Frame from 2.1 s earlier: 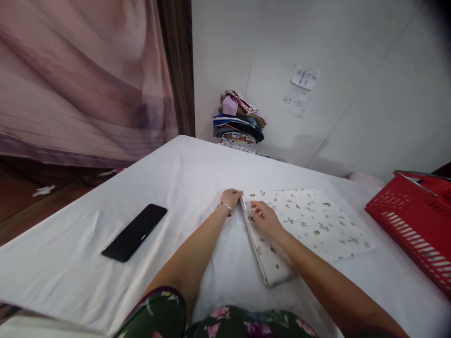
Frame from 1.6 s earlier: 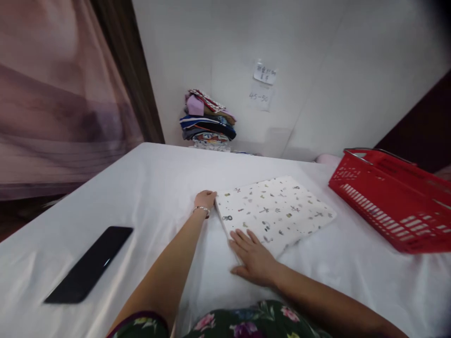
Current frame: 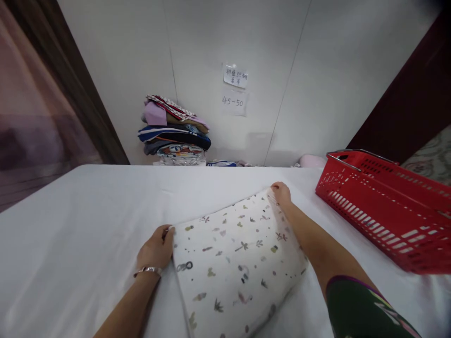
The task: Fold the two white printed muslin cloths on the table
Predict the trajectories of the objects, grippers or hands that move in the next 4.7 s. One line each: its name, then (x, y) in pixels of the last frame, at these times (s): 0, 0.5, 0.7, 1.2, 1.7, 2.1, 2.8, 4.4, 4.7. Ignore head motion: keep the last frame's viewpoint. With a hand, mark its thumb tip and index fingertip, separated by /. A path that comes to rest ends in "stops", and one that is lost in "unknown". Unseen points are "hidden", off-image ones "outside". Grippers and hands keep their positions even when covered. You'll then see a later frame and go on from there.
white printed muslin cloth: (238, 258) (238, 258) (239, 258) (239, 258) (240, 258) (240, 257) (241, 258) (242, 242) (245, 250)
right hand: (273, 188)/(270, 188) (271, 187)/(269, 188) (270, 188)/(268, 189) (271, 188)/(269, 189) (263, 189)/(262, 183) (254, 194)/(257, 187) (248, 204)/(252, 194) (306, 230)/(307, 222) (315, 242)/(309, 232)

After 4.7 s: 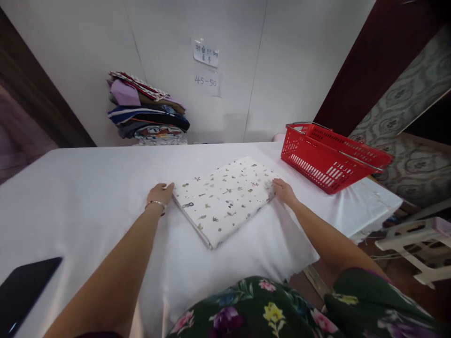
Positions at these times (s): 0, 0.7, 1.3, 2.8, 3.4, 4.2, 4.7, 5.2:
left hand: (173, 183)/(167, 185) (215, 244)/(223, 229) (212, 237)/(225, 224) (217, 245)/(212, 230) (171, 198)/(168, 194) (180, 188)/(178, 188) (180, 188)/(178, 185) unknown
right hand: (274, 184)/(272, 181) (280, 179)/(286, 175) (279, 179)/(281, 173) (237, 215)/(234, 202) (208, 229)/(202, 214) (206, 234)/(199, 216) (226, 244)/(207, 237) (231, 229)/(213, 217)

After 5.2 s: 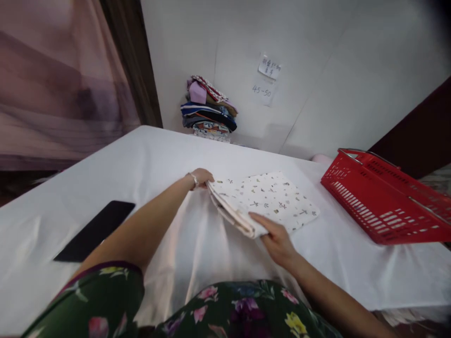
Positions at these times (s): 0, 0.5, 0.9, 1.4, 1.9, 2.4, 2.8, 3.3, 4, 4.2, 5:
white printed muslin cloth: (264, 201) (285, 192) (256, 219) (262, 212) (281, 201) (279, 205) (283, 202) (257, 215) (241, 230) (243, 226) (251, 178)
right hand: (263, 233)/(251, 216) (323, 202)/(324, 187) (261, 261)/(248, 245) (264, 250)/(251, 234) (314, 204)/(310, 200) (310, 208)/(307, 203) (316, 204)/(311, 201) (245, 266)/(226, 262) (267, 178)/(269, 171) (267, 180)/(268, 173) (306, 145)/(309, 140)

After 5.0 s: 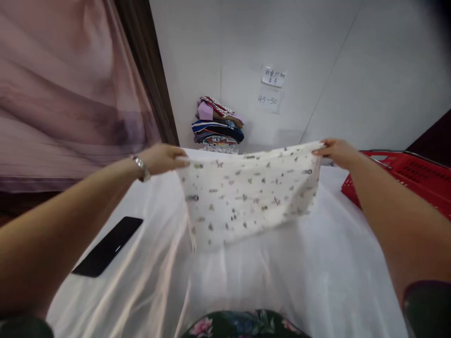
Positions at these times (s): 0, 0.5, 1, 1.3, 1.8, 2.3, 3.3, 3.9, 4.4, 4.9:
white printed muslin cloth: (250, 192) (254, 174) (254, 217) (250, 218) stops
left hand: (188, 163)/(185, 162) (192, 189)/(198, 185) (183, 248)/(196, 245) (189, 254)/(195, 246) (216, 216)/(212, 201) (230, 195)/(223, 185) (225, 193)/(218, 184) stops
right hand: (312, 152)/(315, 147) (318, 191)/(320, 185) (323, 250)/(317, 243) (325, 246)/(313, 241) (284, 218)/(286, 207) (259, 197)/(263, 188) (311, 193)/(309, 195) (295, 190)/(296, 197) (297, 190)/(296, 193) (293, 190)/(295, 194)

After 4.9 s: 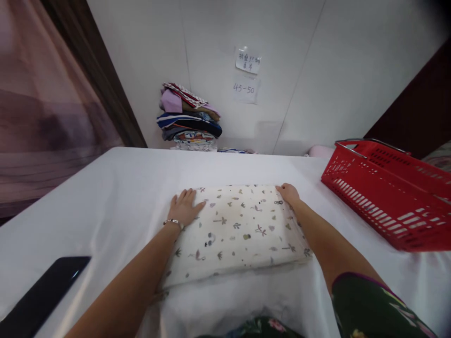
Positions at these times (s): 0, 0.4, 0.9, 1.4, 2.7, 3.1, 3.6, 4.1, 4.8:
white printed muslin cloth: (235, 228) (235, 230) (246, 236) (228, 247) (196, 231) (194, 231) (199, 232) (196, 238) (195, 237)
left hand: (204, 202)/(196, 192) (197, 196)/(191, 187) (225, 251)/(225, 231) (210, 228)/(217, 218) (174, 227)/(179, 217) (158, 245)/(163, 239) (153, 270)/(160, 259) (151, 275)/(161, 263) (147, 285)/(154, 296)
right hand: (277, 187)/(279, 191) (284, 208)/(292, 213) (296, 223)/(293, 228) (274, 202)/(271, 192) (161, 279)/(153, 274) (187, 289)/(179, 275) (168, 292)/(168, 277) (157, 287)/(157, 282) (165, 302)/(162, 277)

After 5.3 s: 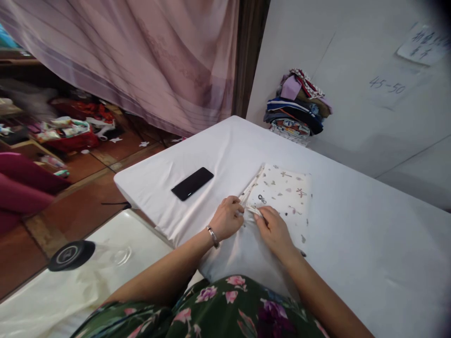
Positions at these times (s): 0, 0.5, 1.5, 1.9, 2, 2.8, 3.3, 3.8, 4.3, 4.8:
left hand: (239, 217)/(245, 214) (245, 210)/(244, 217) (244, 206)/(243, 200) (242, 199)/(241, 199) (244, 200)/(242, 198) (266, 192)/(262, 186) (250, 209)/(248, 199) (245, 210)/(246, 198) (245, 208)/(244, 199) (246, 214)/(247, 202)
right hand: (257, 216)/(253, 214) (257, 220)/(252, 212) (254, 207)/(251, 206) (247, 212)/(245, 206) (247, 213)/(244, 207) (291, 240)/(295, 218) (304, 248)/(302, 232) (311, 258)/(310, 244) (298, 250)/(305, 233) (302, 255)/(305, 237)

